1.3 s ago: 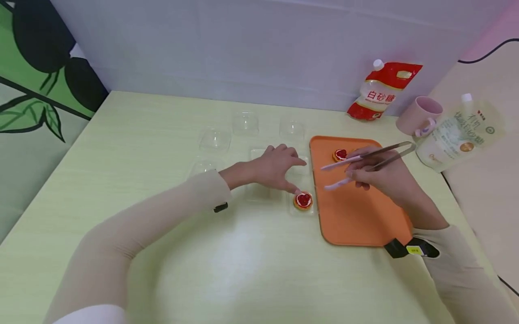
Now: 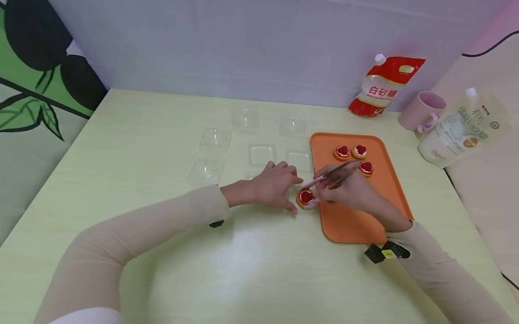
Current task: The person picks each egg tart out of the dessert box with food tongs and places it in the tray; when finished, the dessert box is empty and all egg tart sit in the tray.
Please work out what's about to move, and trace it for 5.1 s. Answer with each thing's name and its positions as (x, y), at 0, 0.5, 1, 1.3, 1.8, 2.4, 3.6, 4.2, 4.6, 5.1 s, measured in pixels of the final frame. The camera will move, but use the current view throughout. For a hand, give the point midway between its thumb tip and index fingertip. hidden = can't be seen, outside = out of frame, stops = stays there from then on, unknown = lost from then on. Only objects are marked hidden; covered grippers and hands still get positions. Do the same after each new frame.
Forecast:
metal food tongs with pink tips: (332, 179) (341, 178) (385, 157) (380, 156) (379, 156) (392, 151) (372, 136) (395, 145) (416, 162) (411, 173)
egg tart with red topping: (306, 197) (309, 193) (347, 168) stops
right hand: (308, 188) (316, 183) (355, 158) (355, 157) (354, 157) (364, 147) (363, 139) (386, 142) (405, 160) (402, 172)

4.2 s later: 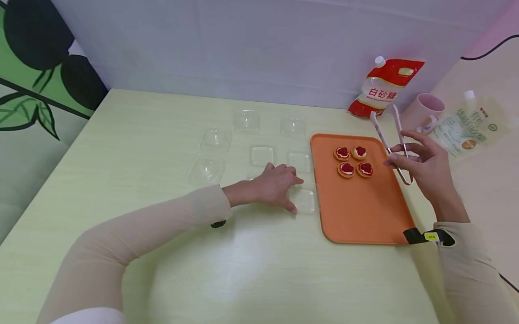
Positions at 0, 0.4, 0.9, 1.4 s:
metal food tongs with pink tips: (395, 146) (415, 163) (411, 174) (407, 176)
right hand: (386, 143) (405, 161) (402, 173) (399, 176)

